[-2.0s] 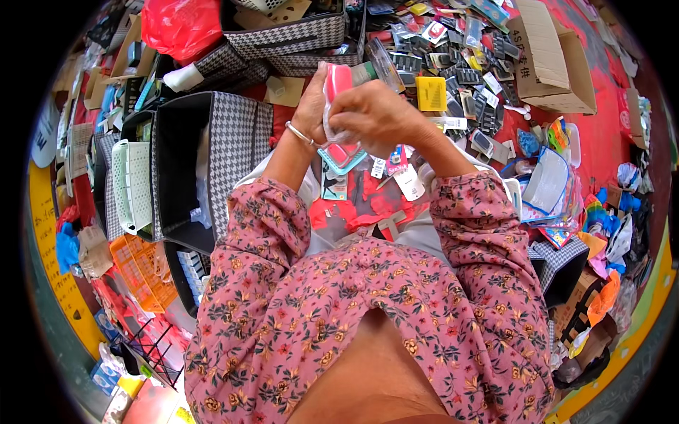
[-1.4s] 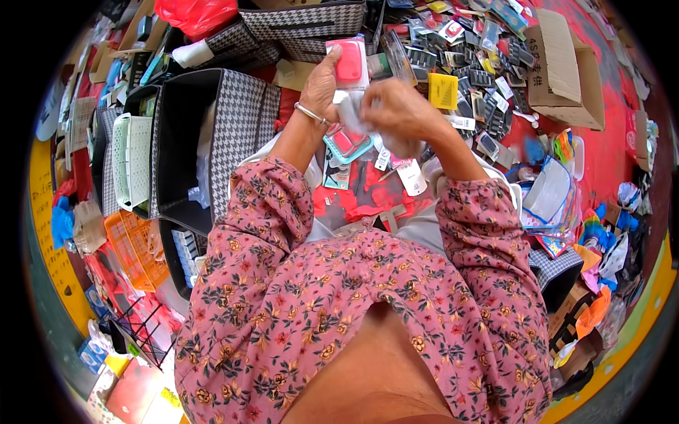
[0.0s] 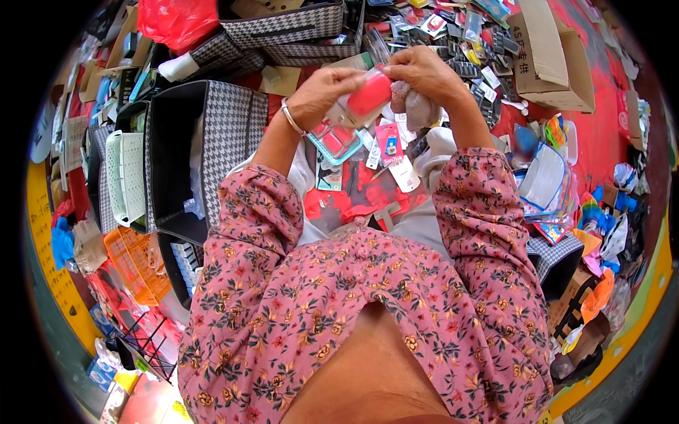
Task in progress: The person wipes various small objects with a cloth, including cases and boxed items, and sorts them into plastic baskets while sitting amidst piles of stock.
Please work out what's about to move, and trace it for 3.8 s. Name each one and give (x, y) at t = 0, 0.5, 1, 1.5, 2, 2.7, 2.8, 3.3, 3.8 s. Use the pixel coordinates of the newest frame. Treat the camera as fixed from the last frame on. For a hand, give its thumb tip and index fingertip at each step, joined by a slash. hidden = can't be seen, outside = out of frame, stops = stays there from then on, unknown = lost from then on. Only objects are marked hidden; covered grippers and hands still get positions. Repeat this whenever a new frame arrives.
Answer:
grey-white wiping cloth: (417, 106) (416, 102) (510, 225) (443, 240) (444, 235) (450, 226) (451, 221) (444, 217) (438, 213)
red case in blister pack: (368, 94) (370, 57) (514, 187) (452, 211) (448, 213) (453, 211) (453, 208) (450, 205) (447, 202)
left hand: (366, 76)/(372, 82) (337, 53)/(343, 57) (332, 69)/(337, 64) (319, 84)/(322, 82) (327, 100)/(331, 101) (332, 104)/(336, 104) (328, 107)/(335, 107) (280, 96)/(280, 92) (297, 100)/(298, 99)
right hand: (389, 68)/(394, 73) (401, 54)/(400, 60) (524, 200)/(521, 199) (458, 223)/(456, 224) (458, 224)/(458, 226) (464, 212)/(466, 221) (462, 209)/(464, 218) (453, 214)/(454, 216) (448, 206)/(445, 209)

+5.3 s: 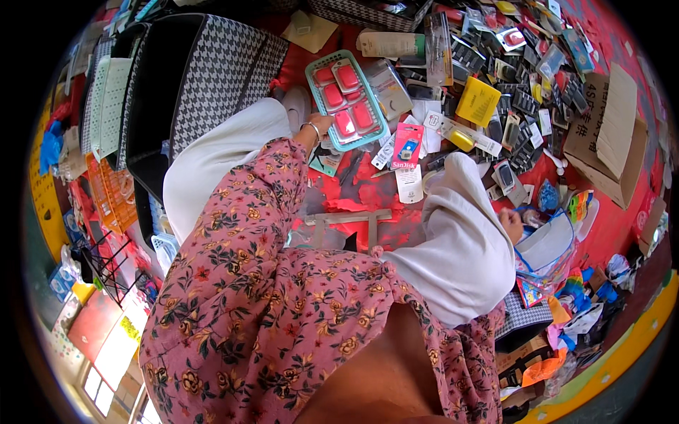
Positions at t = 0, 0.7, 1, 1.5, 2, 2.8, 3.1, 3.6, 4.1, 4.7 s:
grey-white wiping cloth: hidden (483, 129) (494, 247) hidden hidden (551, 160) (479, 133) (457, 142) (513, 123) (349, 34)
teal plastic basket: (346, 101) (411, 96) (403, 54) (389, 32) (300, 26) (325, 35) (301, 36) (308, 47) (211, 63) (172, 153)
white plastic basket: (499, 263) (499, 263) (499, 263) (481, 237) (490, 238) (546, 63) (443, 68) (431, 73) (463, 31) (251, 2)
left hand: (335, 118)/(334, 120) (378, 99)/(374, 106) (375, 67)/(382, 66) (358, 52)/(364, 53) (274, 49)/(284, 46) (285, 54)/(287, 60) (266, 51)/(270, 54) (280, 77)/(288, 78) (194, 98)/(206, 93) (173, 182)/(179, 182)
right hand: (506, 209)/(505, 211) (495, 101)/(491, 85) (514, 245)/(511, 243) (422, 227)/(419, 218) (451, 238)/(451, 229) (556, 144)/(549, 132) (499, 105)/(490, 98) (466, 114)/(455, 114) (533, 102)/(519, 101) outside

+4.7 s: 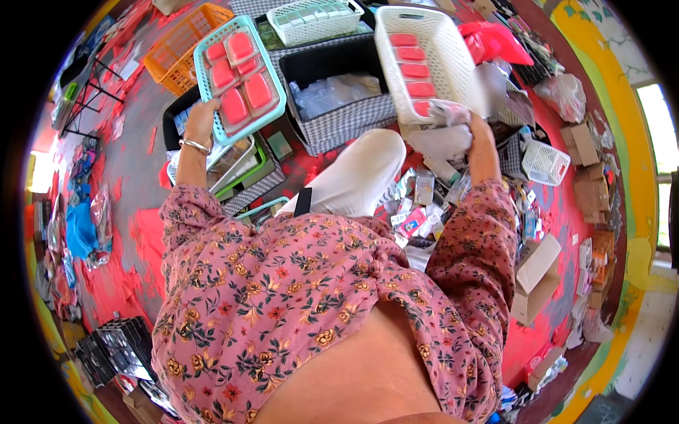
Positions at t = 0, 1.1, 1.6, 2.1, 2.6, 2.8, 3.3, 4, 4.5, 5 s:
grey-white wiping cloth: (441, 131) (450, 130) (474, 214) (477, 167) (467, 184) (466, 183) (437, 154) (430, 167) (455, 174) (482, 183)
teal plastic basket: (240, 79) (267, 78) (402, 75) (450, 99) (466, 113) (462, 112) (490, 74) (469, 83) (472, 146) (471, 146)
white plastic basket: (430, 66) (425, 65) (500, 161) (508, 133) (508, 127) (508, 125) (501, 119) (499, 115) (504, 102) (498, 102)
left hand: (218, 101)/(222, 107) (240, 98)/(245, 98) (367, 76)/(372, 82) (422, 96)/(424, 102) (437, 106)/(444, 106) (435, 102)/(441, 98) (463, 61)/(468, 57) (434, 79)/(441, 82) (455, 126)/(469, 123) (447, 128)/(450, 132)
right hand: (466, 112)/(453, 107) (471, 102)/(458, 103) (502, 207)/(492, 201) (500, 167)/(491, 161) (493, 174)/(483, 169) (490, 170)/(480, 168) (477, 154)/(468, 155) (473, 151)/(461, 154) (486, 159)/(475, 157) (484, 161)/(472, 156)

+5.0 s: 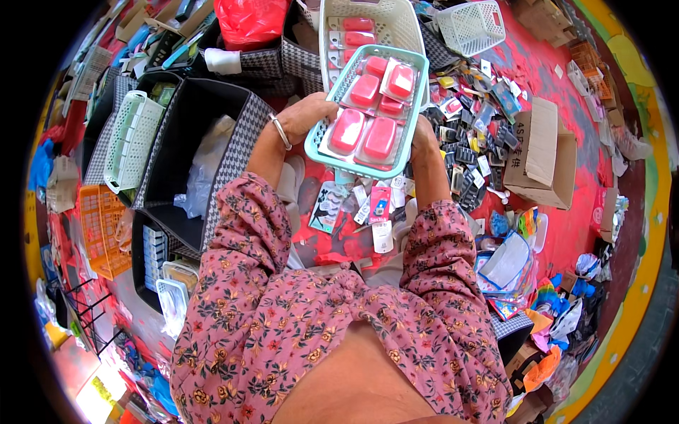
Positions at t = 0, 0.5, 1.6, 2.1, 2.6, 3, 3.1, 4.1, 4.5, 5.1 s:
grey-white wiping cloth: (408, 128) (439, 119) (457, 82) (409, 40) (411, 49) (415, 58) (416, 60) (427, 91) (444, 75) (464, 56)
teal plastic basket: (368, 110) (378, 110) (382, 114) (389, 127) (389, 134) (385, 130) (385, 131) (377, 120) (376, 121) (372, 109)
white plastic basket: (371, 42) (386, 42) stops
red case in blister pack: (401, 81) (401, 81) (443, 29) (403, 6) hidden hidden hidden hidden (403, 49) (403, 49)
red case in blister pack: (377, 66) (377, 66) (377, 66) (377, 66) (377, 66) (377, 66) (377, 66) (381, 60) (377, 67) (462, 5)
left hand: (335, 114)/(341, 115) (349, 116)/(352, 117) (353, 121)/(363, 115) (354, 134)/(365, 118) (359, 139)/(376, 118) (357, 135)/(371, 117) (356, 134)/(369, 117) (347, 126)/(359, 108) (346, 126)/(358, 110) (336, 119)/(350, 106)
right hand: (400, 104)/(389, 107) (428, 67)/(443, 80) (442, 48)/(445, 34) (408, 22)/(416, 11) (395, 39)/(409, 32) (396, 33)/(404, 26) (396, 35)/(404, 28) (406, 69)/(413, 63) (397, 76)/(403, 69) (458, 14)/(460, 20)

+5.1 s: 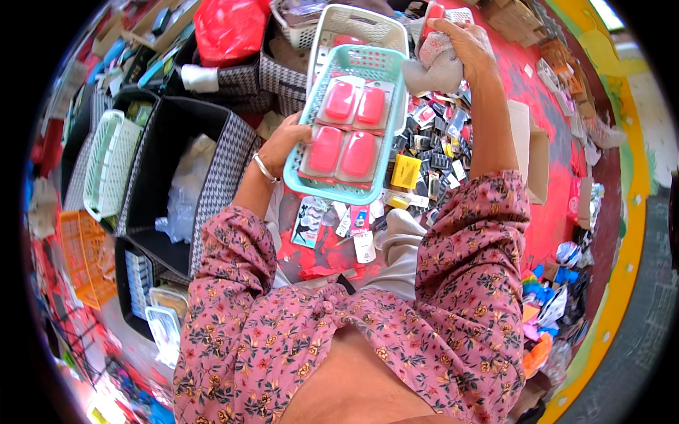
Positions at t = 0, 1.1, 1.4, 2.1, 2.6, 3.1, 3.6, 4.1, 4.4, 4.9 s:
grey-white wiping cloth: (434, 66) (369, 106) (423, 83) (372, 124) (458, 104) (398, 127) (402, 105) (401, 110) (382, 115) (391, 108)
teal plastic basket: (346, 123) (323, 106) (329, 108) (342, 118) (327, 103) (312, 105) (307, 106) (310, 103) (316, 104) (327, 102)
red case in blister pack: (433, 18) (399, 76) (392, 90) stops
red case in blister pack: (339, 101) (339, 101) (339, 101) (328, 98) (468, 72) (398, 109) stops
left hand: (311, 134)/(325, 121) (280, 131)/(299, 121) (290, 132)/(302, 120) (312, 134)/(325, 116) (292, 125)/(309, 117) (274, 130)/(289, 117) (272, 128)/(291, 116) (273, 131)/(286, 121) (277, 131)/(290, 121) (281, 129)/(296, 120)
right hand: (429, 25)/(430, 31) (370, 78)/(373, 75) (418, 49)/(422, 50) (337, 116)/(345, 89) (439, 75)/(439, 66) (379, 115)/(375, 94) (367, 112)/(362, 103) (386, 69)/(384, 63) (371, 98)/(368, 86) (376, 75)/(376, 74)

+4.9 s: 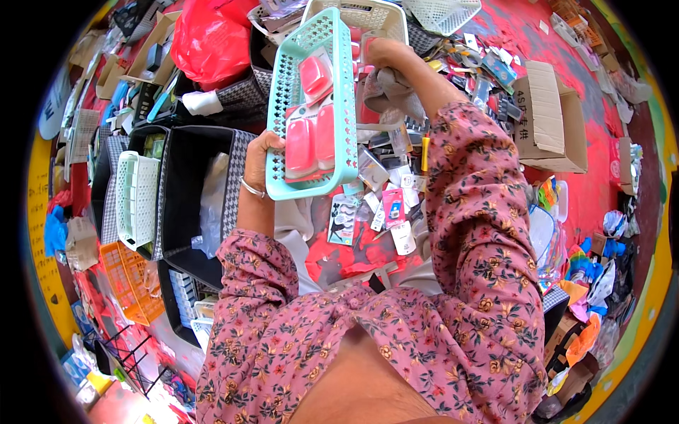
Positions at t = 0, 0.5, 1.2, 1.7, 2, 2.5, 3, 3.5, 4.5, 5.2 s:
grey-white wiping cloth: (390, 91) (370, 92) (389, 46) (372, 74) (368, 77) (368, 76) (405, 51) (399, 73) (366, 60) (386, 16)
red case in blister pack: (368, 77) (368, 77) (368, 77) (368, 77) (368, 77) (368, 77) (368, 77) (368, 66) hidden (366, 45)
right hand: (364, 62)/(366, 60) (352, 71)/(359, 66) (370, 5)/(388, 8) (357, 46)/(368, 36) (358, 45)/(364, 40) (362, 54)/(365, 46) (404, 24)/(406, 20) (368, 57)/(365, 53) (353, 22)/(364, 20) outside

